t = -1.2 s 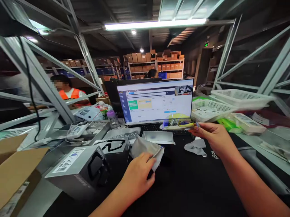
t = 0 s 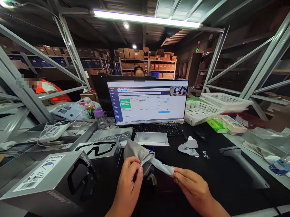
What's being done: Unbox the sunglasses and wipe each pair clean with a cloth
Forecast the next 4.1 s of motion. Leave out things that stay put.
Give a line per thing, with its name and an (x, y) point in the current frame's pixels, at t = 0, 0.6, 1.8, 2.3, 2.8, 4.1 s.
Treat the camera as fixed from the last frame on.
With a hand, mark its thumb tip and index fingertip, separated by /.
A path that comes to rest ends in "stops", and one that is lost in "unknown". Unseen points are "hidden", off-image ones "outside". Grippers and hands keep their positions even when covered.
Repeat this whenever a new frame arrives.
blue mirrored sunglasses: (156, 166) (153, 166) (140, 161) (132, 159) (134, 161) hidden
grey drawstring pouch: (138, 154) (126, 156) (127, 157) (123, 157) (121, 163) (137, 160)
left hand: (140, 168)/(142, 175) (136, 172)/(140, 175) (125, 171)/(129, 173) (128, 171)/(131, 172) (137, 177)/(137, 181) (143, 177)/(148, 177)
right hand: (179, 180)/(172, 174) (166, 171)/(162, 167) (155, 163)/(147, 163) (151, 160)/(143, 159) (145, 157)/(141, 162) (152, 165)/(155, 170)

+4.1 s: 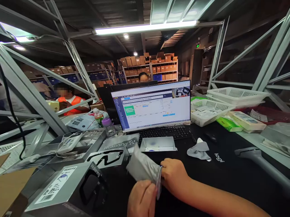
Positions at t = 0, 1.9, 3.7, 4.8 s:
grey drawstring pouch: (144, 168) (149, 162) (154, 175) (152, 182)
left hand: (150, 186)/(155, 186) (133, 190)/(134, 190) (156, 210)/(163, 200) (149, 202)/(143, 187)
right hand: (160, 172)/(163, 178) (178, 145)/(181, 146) (157, 188)/(153, 161) (170, 206)/(155, 177)

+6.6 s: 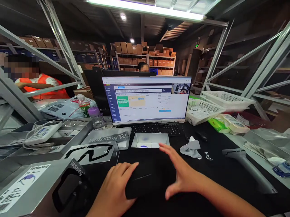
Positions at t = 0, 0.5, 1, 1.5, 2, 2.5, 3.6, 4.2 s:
black glasses case: (150, 177) (150, 170) (156, 172) (159, 194) (161, 201) (163, 209) (165, 193) (168, 133)
left hand: (129, 190)/(139, 165) (131, 182)/(128, 157) (131, 172)/(134, 178) (158, 201)/(150, 209) (178, 198)/(167, 195) (152, 210)/(152, 186) (150, 204)/(160, 170) (138, 157)/(129, 140)
right hand: (161, 199)/(157, 153) (166, 184)/(159, 154) (171, 182)/(161, 155) (167, 206)/(150, 178) outside/(147, 212) (173, 189)/(163, 179) (176, 157)/(171, 143) (182, 131)/(187, 117)

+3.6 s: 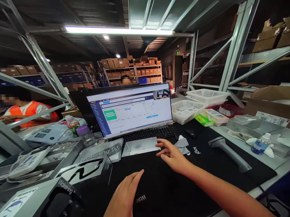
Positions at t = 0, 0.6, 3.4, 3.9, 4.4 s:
black glasses case: (152, 192) (151, 136) (139, 147) (164, 138) (187, 179)
white inner box tray: (140, 147) (142, 151) (139, 150) (165, 143) (188, 186)
silver sunglasses box: (41, 202) (41, 202) hidden (127, 181) (130, 171)
left hand: (141, 207)/(144, 171) (129, 165)/(118, 151) unknown
right hand: (158, 156)/(153, 145) (161, 132)/(166, 119) (147, 161)/(151, 136) (173, 154)/(183, 140) (206, 210)/(212, 164)

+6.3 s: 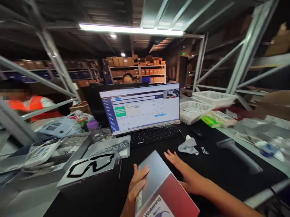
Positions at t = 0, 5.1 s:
frosted Wakening plastic bag: (109, 147) (103, 148)

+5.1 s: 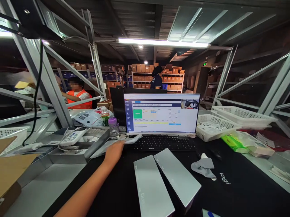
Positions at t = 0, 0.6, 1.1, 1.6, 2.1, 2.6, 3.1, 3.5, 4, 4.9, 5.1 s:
grey barcode scanner: hidden hidden (234, 214) (223, 199) (212, 192) (207, 170) (215, 182) (223, 199) (200, 157) (196, 167) (197, 166)
frosted Wakening plastic bag: (118, 144) (119, 174) (148, 179) (145, 171) (143, 168) (144, 166) (154, 170) (156, 170) (118, 159) (125, 175) (125, 175)
frosted Wakening plastic bag: hidden hidden hidden hidden hidden (142, 157) (142, 157) (142, 157) (142, 157) (150, 167) (152, 169)
left hand: (126, 147)/(124, 143) (126, 146)/(124, 152) (158, 151)/(158, 150) (158, 183)/(159, 186) (154, 179)/(155, 183) (150, 168)/(150, 174) (149, 163)/(146, 176) (151, 168)/(147, 178) (117, 142)/(114, 147) (149, 152)/(145, 155) (148, 153)/(144, 157)

